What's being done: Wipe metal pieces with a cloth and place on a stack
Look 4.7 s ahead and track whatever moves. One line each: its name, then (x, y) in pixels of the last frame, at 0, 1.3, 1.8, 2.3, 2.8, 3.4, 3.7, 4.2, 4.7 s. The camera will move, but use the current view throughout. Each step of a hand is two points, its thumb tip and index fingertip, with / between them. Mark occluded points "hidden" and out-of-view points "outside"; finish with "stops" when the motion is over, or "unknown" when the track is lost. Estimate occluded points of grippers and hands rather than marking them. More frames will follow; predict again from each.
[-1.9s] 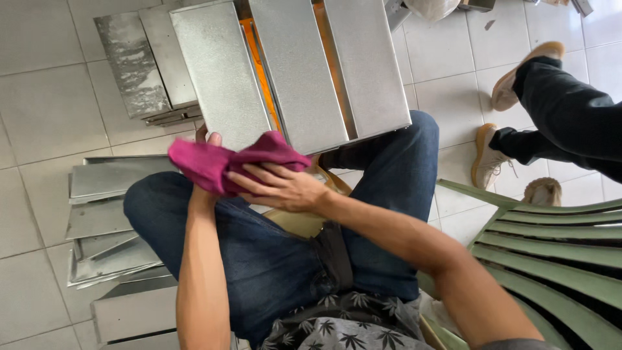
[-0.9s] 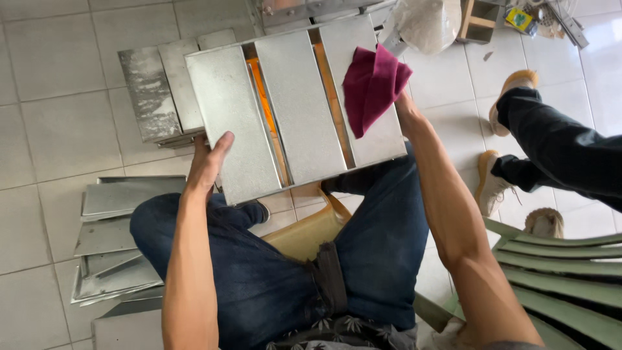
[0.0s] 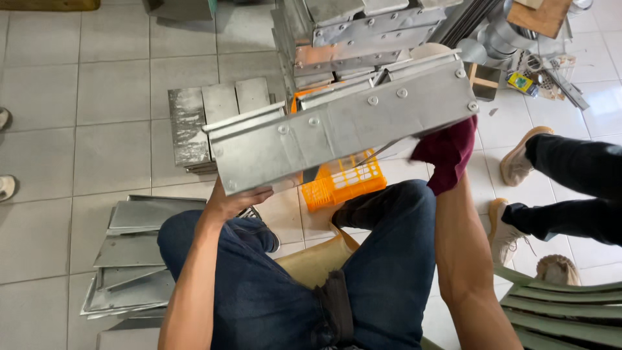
magenta cloth: (447, 151) (285, 136) (423, 87) (359, 112) (350, 118) (368, 103) (325, 107) (292, 134) (459, 83)
shiny three-section metal pan: (340, 122) (320, 133) (318, 142) (337, 129) (333, 127) (334, 130) (318, 117) (326, 118) (333, 126)
left hand: (272, 209)/(258, 173) (254, 204)/(258, 191) (275, 209)/(253, 172) (278, 207)/(256, 163) (276, 212)/(248, 166) (276, 212)/(230, 161) (275, 209)/(243, 162) (264, 206)/(237, 168) (277, 219)/(223, 161)
right hand: (439, 76)/(426, 76) (251, 172)/(231, 147) (439, 110)/(417, 63) (372, 159)/(351, 126) (359, 146)/(344, 122) (369, 137)/(360, 113) (314, 147)/(298, 118) (332, 155)/(299, 135) (483, 92)/(462, 53)

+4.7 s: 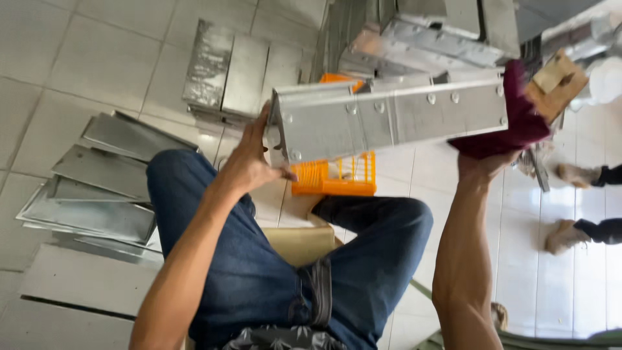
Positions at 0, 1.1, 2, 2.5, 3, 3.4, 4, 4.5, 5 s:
magenta cloth: (510, 122) hidden (107, 265) (108, 266) (106, 272) (114, 271) (111, 271) (105, 276) (123, 284)
shiny three-section metal pan: (389, 115) (154, 146) (77, 327) (79, 329) (82, 336) (78, 341) (75, 341) (66, 346) (69, 349)
left hand: (302, 182)/(265, 106) outside outside outside outside outside outside outside outside

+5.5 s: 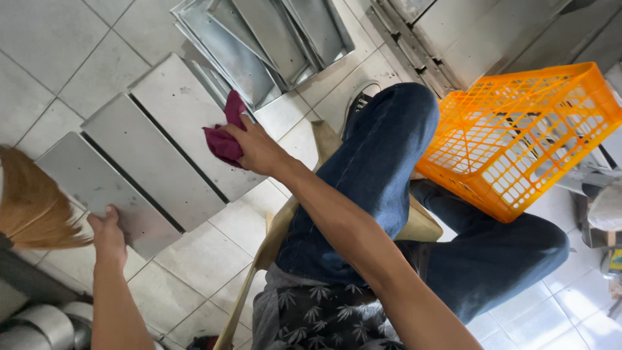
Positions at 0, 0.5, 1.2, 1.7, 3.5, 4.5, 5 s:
magenta cloth: (225, 136) (289, 42) (496, 94) (503, 121) (513, 96) (505, 115) (488, 101)
shiny three-section metal pan: (154, 160) (137, 100) stops
left hand: (108, 212)/(95, 216) (111, 180)/(86, 158) (483, 115)/(485, 89) (489, 147)/(494, 123) (516, 128)/(502, 123) (490, 144)/(489, 128) (487, 124)/(482, 93)
right hand: (233, 163)/(215, 131) (285, 82)/(309, 34) (462, 197)/(487, 190) (363, 256)/(362, 249) (371, 250)/(363, 248) (361, 249)/(363, 250) (458, 175)/(494, 149)

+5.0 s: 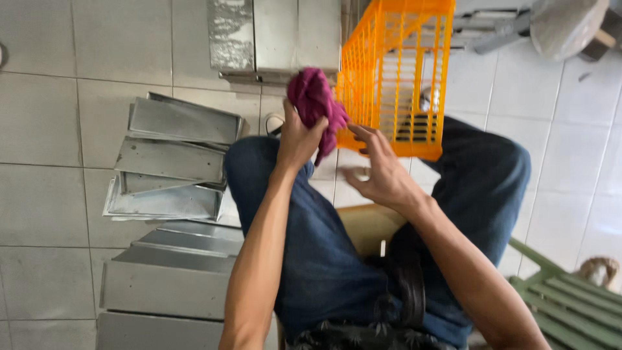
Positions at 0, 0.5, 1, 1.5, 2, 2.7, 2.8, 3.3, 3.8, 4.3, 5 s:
magenta cloth: (316, 105) (331, 34) (325, 51) (317, 58) (318, 54) (318, 57) (320, 53) (317, 44) (291, 41) (478, 151) (533, 103)
stained three-section metal pan: (276, 37) (276, 37) (276, 24) (268, 25) (268, 25) (265, 37) (266, 40) (263, 37) outside (395, 52) (453, 63)
rectangular metal lid: (319, 33) (319, 33) (321, 8) (313, 13) (316, 13) (311, 19) (311, 19) (302, 25) outside (541, 44) (544, 37)
left hand: (330, 122)/(309, 102) (214, 42)/(207, 43) (221, 69)/(219, 72) (213, 70)/(203, 70) (206, 62)/(191, 58) (201, 74)/(186, 83) (201, 79)/(186, 76) (197, 70)/(191, 48) (105, 103)/(74, 72) (210, 139)/(193, 89) (352, 161)/(328, 139)
right hand: (348, 173)/(352, 135) (334, 56)/(345, 34) (325, 59)/(340, 61) (317, 64)/(330, 66) (322, 63)/(327, 61) (320, 53)/(333, 56) (324, 46)/(332, 50) (323, 44)/(321, 47) (313, 51)/(310, 48) (497, 168)/(486, 156) (557, 106)/(546, 108)

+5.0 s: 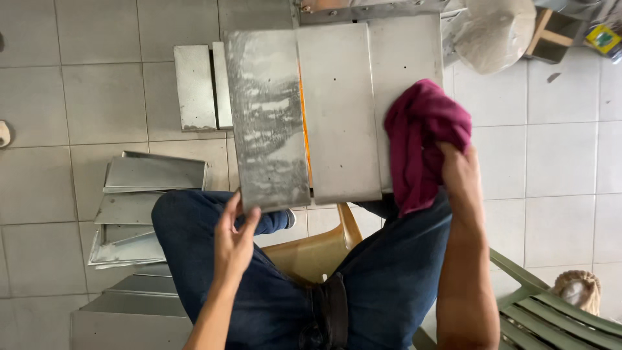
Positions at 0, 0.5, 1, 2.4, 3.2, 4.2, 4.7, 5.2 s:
magenta cloth: (424, 139) (421, 129) (463, 116) (329, 135) (337, 160) (427, 148) (415, 133) (393, 164)
stained three-section metal pan: (337, 114) (334, 112) (343, 102) (334, 106) (339, 104) (338, 108) (294, 102) (296, 106)
rectangular metal lid: (408, 83) (404, 76) (397, 84) (383, 90) (400, 94) (398, 97) (349, 83) (355, 89)
left hand: (258, 213)/(240, 193) (248, 214)/(246, 193) (261, 191)/(259, 169) (257, 195)/(255, 174) (259, 192)/(257, 173) (257, 184)/(256, 166) (222, 195)/(220, 174) (226, 189)/(229, 174)
right hand: (439, 142)/(441, 141) (440, 144)/(459, 102) (503, 134)/(511, 122) (341, 125)/(329, 102) (341, 211)/(328, 184) (442, 124)/(463, 120) (454, 135)/(476, 113) (410, 192)/(405, 159)

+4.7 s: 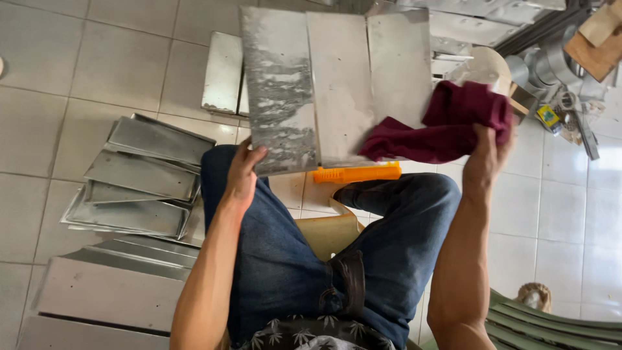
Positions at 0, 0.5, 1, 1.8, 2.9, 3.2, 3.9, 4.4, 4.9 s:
magenta cloth: (447, 124) (427, 146) (401, 133) (279, 53) (279, 90) (311, 134) (421, 155) (341, 137) (383, 120)
stained three-section metal pan: (340, 89) (338, 95) (302, 92) (188, 46) (238, 72) stops
rectangular metal lid: (400, 78) (399, 86) (376, 61) (244, 15) (274, 17) (318, 73) (359, 114) (366, 105) (356, 125)
left hand: (265, 153)/(259, 139) (266, 151)/(266, 140) (219, 173)/(221, 155) (149, 108)/(148, 108) (237, 88)/(242, 89) (282, 130)/(284, 123) (315, 146)/(317, 147) (317, 163)/(316, 151) (320, 161)/(319, 150)
right hand: (479, 128)/(499, 112) (436, 172)/(439, 142) (401, 175)/(384, 151) (280, 77)/(263, 65) (287, 123)/(273, 99) (307, 160)/(300, 135) (481, 140)/(475, 130) (322, 159)/(322, 144) (366, 110)/(374, 103)

